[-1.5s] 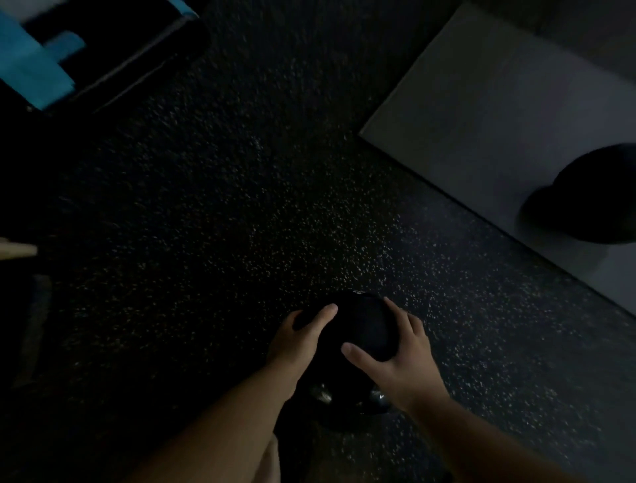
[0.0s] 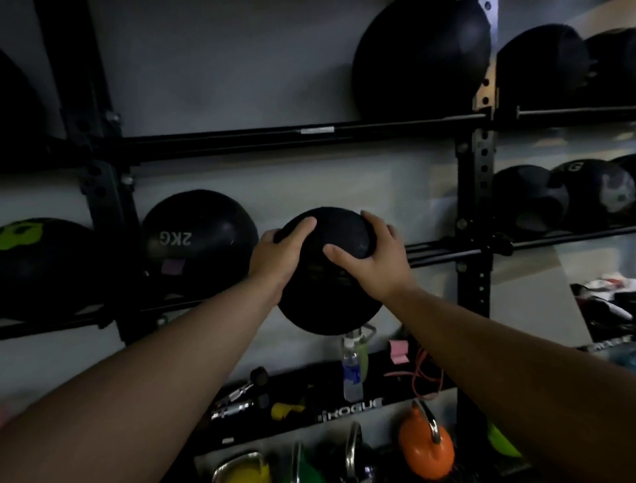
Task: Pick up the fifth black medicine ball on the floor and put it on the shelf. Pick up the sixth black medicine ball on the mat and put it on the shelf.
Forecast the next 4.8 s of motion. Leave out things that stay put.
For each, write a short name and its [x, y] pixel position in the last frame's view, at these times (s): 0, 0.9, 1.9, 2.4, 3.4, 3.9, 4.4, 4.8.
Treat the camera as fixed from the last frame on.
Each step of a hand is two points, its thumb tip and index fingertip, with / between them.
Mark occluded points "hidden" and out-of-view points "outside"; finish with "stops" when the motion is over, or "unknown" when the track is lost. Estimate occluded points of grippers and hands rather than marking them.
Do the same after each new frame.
small black medicine ball: [330, 271] [308, 249] hidden hidden hidden hidden hidden hidden
left hand: [316, 214]/[295, 228] [305, 222]/[300, 217] outside unknown
right hand: [325, 245]/[358, 209] [310, 228]/[323, 216] outside unknown

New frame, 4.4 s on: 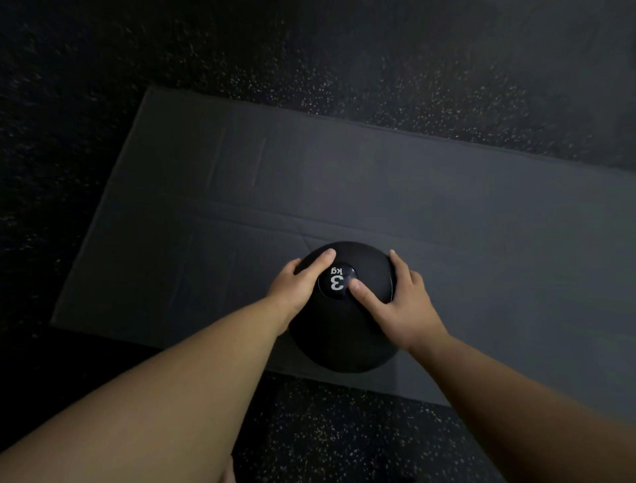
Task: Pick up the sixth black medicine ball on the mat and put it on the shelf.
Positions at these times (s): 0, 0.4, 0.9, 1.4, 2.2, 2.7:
black 3 kg medicine ball: [346, 307] [330, 310] hidden hidden hidden hidden
left hand: [337, 251]/[317, 261] [302, 242]/[293, 256] unknown
right hand: [352, 282]/[391, 250] [321, 282]/[374, 232] unknown

